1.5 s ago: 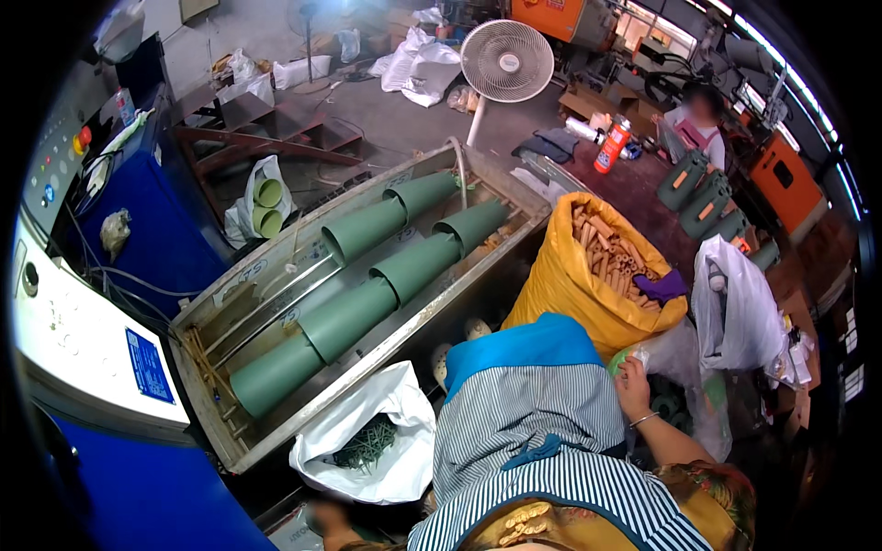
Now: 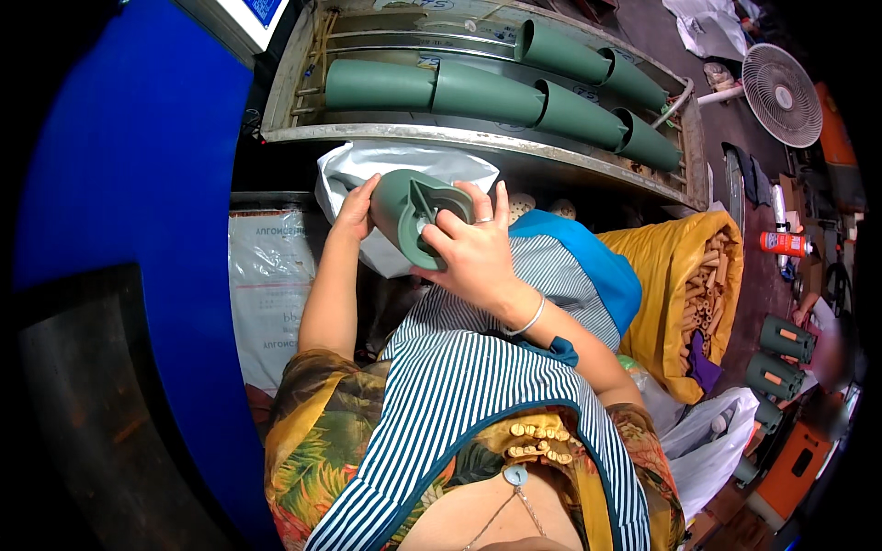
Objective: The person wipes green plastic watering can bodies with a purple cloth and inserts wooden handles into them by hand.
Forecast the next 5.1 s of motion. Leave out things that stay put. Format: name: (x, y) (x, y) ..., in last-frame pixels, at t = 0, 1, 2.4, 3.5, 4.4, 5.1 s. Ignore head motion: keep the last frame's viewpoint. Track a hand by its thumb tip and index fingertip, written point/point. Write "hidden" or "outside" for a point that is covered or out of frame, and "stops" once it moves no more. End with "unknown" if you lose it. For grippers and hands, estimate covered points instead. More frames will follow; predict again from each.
green plastic can body: (416, 216) (435, 25) (480, 31) stops
green plastic can body: (648, 143) (648, 143) (715, 161) (652, 111) (659, 192) (671, 161)
purple and grey cloth: (703, 369) (703, 369) (703, 369) (703, 369) (707, 284) (673, 196)
left hand: (376, 175)/(389, 180) (389, 11)/(389, 14) (571, 263)/(572, 257) (650, 62)/(639, 59) (586, 161)/(592, 145) (632, 246)/(641, 246)
right hand: (424, 274)/(428, 234) (501, 275)/(500, 261) (735, 162)/(741, 166) (665, 282)/(667, 273) (652, 226)/(675, 209) (660, 176)/(631, 152)

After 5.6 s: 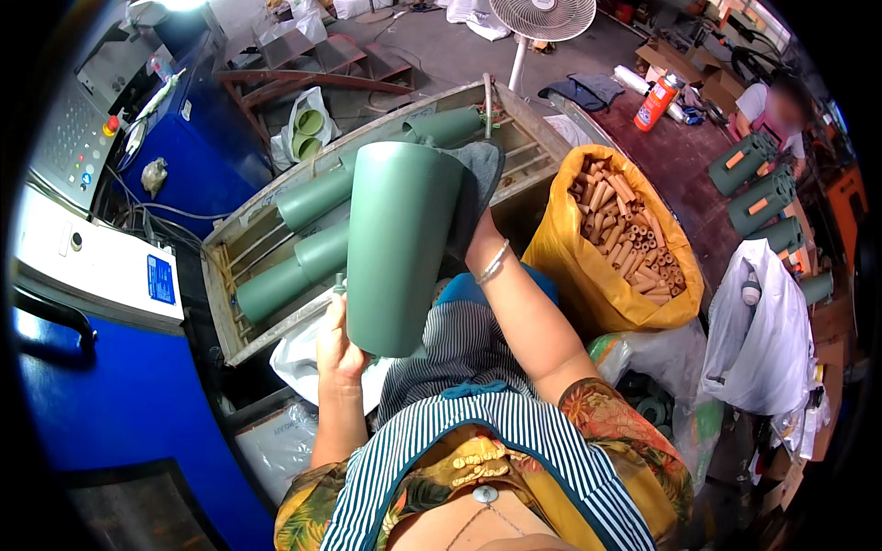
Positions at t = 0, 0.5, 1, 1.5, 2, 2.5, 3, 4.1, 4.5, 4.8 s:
green plastic can body: (400, 245) (412, 279) (396, 320) (501, 290) (506, 300) (532, 303) (516, 331) (510, 315) (412, 296) (419, 320)
purple and grey cloth: (473, 186) (505, 187) (490, 353) (653, 275) (659, 282) stops
wooden handle: hidden hidden hidden hidden (634, 216) (567, 263) (477, 321) (469, 290) (349, 291) (358, 308)
round green base cap: hidden hidden hidden hidden hidden hidden hidden (637, 389) (513, 322) (530, 301)
left hand: (336, 292)/(358, 285) (343, 302)/(361, 295) (340, 278)/(356, 279) (439, 271)/(437, 269) (430, 267)/(444, 298) (438, 290)/(458, 313) (432, 293)/(455, 300) (452, 303)/(444, 288) (343, 307)/(341, 305) (350, 329)/(346, 328)
right hand: (442, 178)/(419, 170) (460, 211)/(441, 205) (498, 348)/(494, 331) (643, 279)/(648, 272) (617, 215)/(627, 213) (482, 343)/(487, 330) (572, 261)/(583, 261) (640, 383)/(653, 372) (517, 349)/(518, 333) (526, 324)/(536, 300)

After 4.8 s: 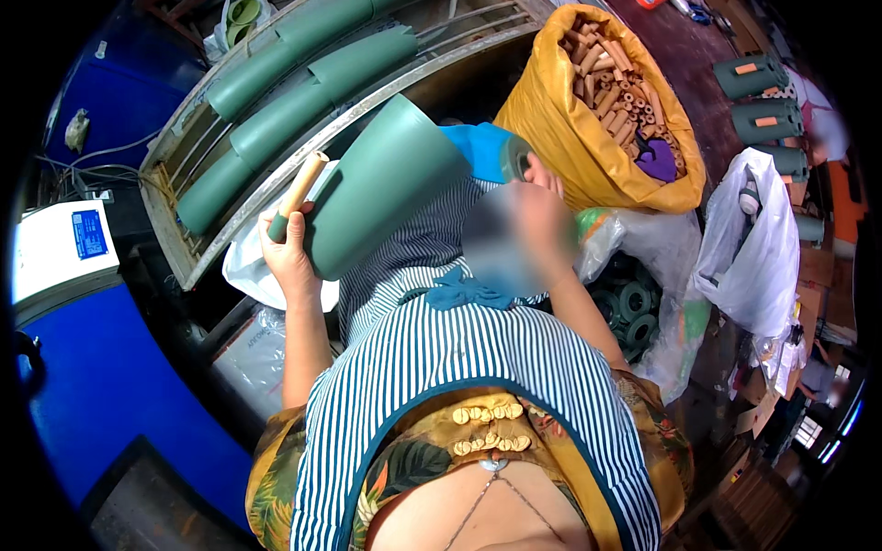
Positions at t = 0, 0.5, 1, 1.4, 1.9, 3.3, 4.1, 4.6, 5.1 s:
green plastic can body: (379, 186) (439, 182) (495, 147) (505, 173) (487, 198) (474, 88) (477, 82) (542, 110) (465, 110)
wooden handle: (303, 183) (339, 167) (438, 123) (441, 164) (535, 278) (423, 127) (432, 119) (501, 159) (461, 161)
round green base cap: (515, 160) (529, 144) (565, 136) (582, 152) hidden hidden hidden hidden hidden
green and white lid: hidden hidden hidden hidden hidden (744, 196) (750, 204) (620, 154) (551, 138)
left hand: (295, 211)/(291, 210) (325, 190)/(320, 183) (412, 153)/(399, 144) (416, 182)/(383, 162) (487, 283)/(500, 270) (453, 147)/(443, 137) (456, 134)/(451, 130) (522, 161)/(529, 162) (449, 153)/(468, 151)
right hand: (512, 187)/(523, 160) (538, 203)/(537, 153) (580, 140)/(550, 120) (600, 154)/(575, 128) (523, 147)/(510, 156) (731, 205)/(747, 200) (735, 198)/(748, 202) (590, 159)/(642, 135) (528, 187)/(567, 108)

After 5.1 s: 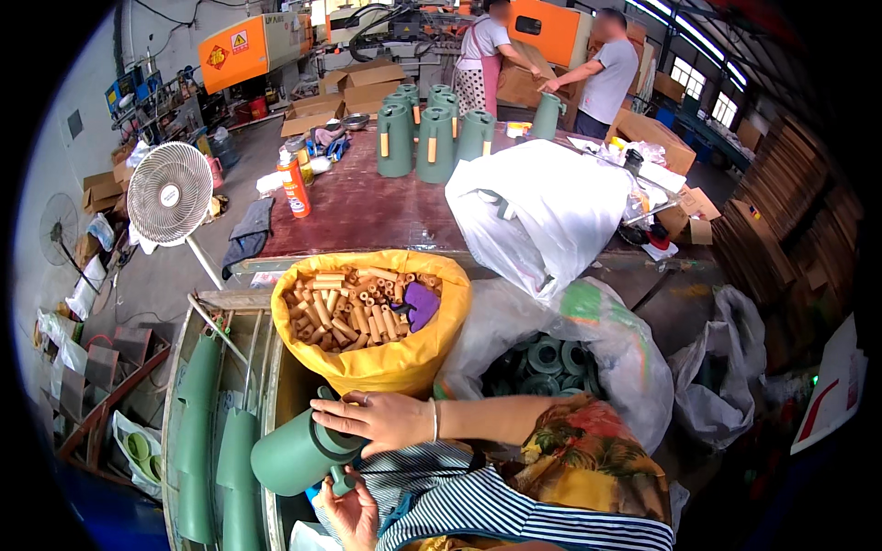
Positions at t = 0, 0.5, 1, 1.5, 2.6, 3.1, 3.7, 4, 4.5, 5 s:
green plastic can body: (300, 452) (300, 453) (293, 460) (277, 457) (315, 304) (427, 200) (426, 171) (427, 153) stops
wooden handle: (331, 478) (321, 500) (318, 504) (316, 505) (366, 348) (408, 232) (430, 179) (442, 158) (450, 154) (450, 154)
green and white lid: (336, 430) (340, 423) (338, 431) (340, 426) (386, 263) (431, 155) (426, 131) (425, 120) (430, 114) (430, 114)
left hand: (322, 481)/(330, 467) (324, 481)/(330, 469) (325, 484)/(330, 476) (332, 485)/(331, 483) (328, 486)/(321, 478) (346, 485)/(344, 481) (336, 486)/(330, 487) stops
right hand: (366, 459)/(318, 412) (347, 452)/(337, 390) (341, 450)/(315, 399) (346, 442)/(339, 411) (392, 324)/(379, 327) (427, 195)/(435, 197) (426, 162)/(439, 165) (423, 177)/(443, 172) (393, 225)/(397, 203) (367, 282)/(360, 266)

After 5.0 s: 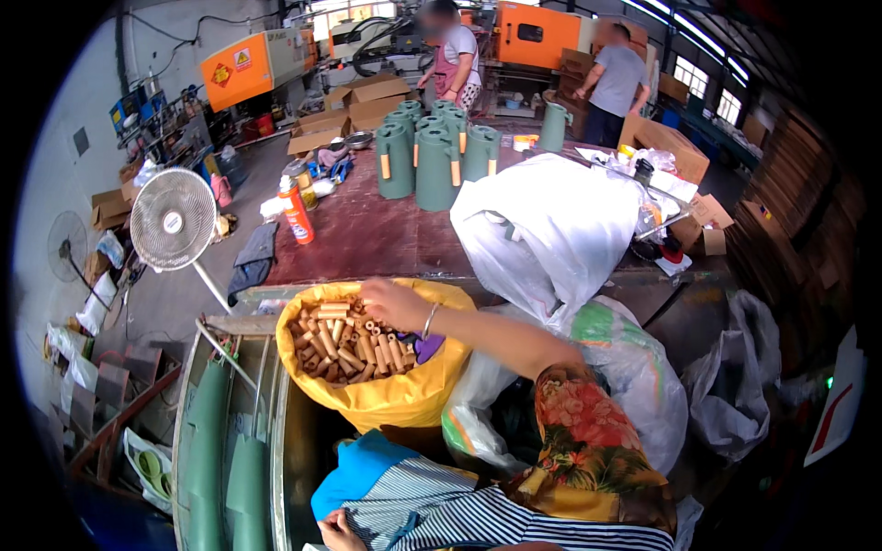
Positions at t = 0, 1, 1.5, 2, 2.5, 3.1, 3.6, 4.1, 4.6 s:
left hand: (345, 513)/(340, 514) outside outside (362, 550)/(342, 546) (410, 531)/(403, 535) (414, 528)/(397, 530) (411, 537)/(397, 539) (401, 550)/(392, 542) (405, 550)/(396, 547)
right hand: (374, 312)/(367, 295) (381, 460)/(389, 453) (417, 488)/(421, 480) (407, 509)/(390, 483) (393, 549)/outside (382, 534)/(360, 534) (380, 538)/(358, 539) outside outside

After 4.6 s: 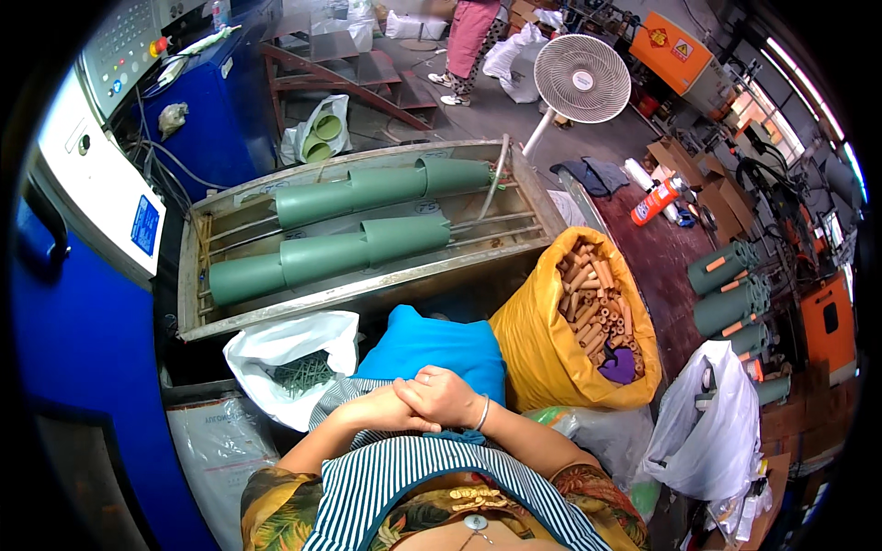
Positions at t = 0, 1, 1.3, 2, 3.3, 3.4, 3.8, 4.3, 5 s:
green plastic can body: hidden hidden hidden (242, 441) (231, 411) (255, 383) (303, 342) (305, 353) (252, 280)
left hand: (440, 433)/(429, 420) (417, 437)/(406, 420) (418, 440)/(412, 427) (273, 455)/(259, 443) (204, 448)/(208, 434) (208, 409)/(217, 392) (254, 344)/(268, 338) (269, 349)/(285, 344) (206, 311)/(195, 305)
right hand: (413, 403)/(401, 387) (376, 410)/(352, 393) (384, 410)/(357, 391) (492, 361)/(487, 338) (337, 386)/(306, 367) (325, 405)/(281, 377) (325, 379)/(293, 345) (330, 394)/(285, 354) (364, 317)/(367, 294)

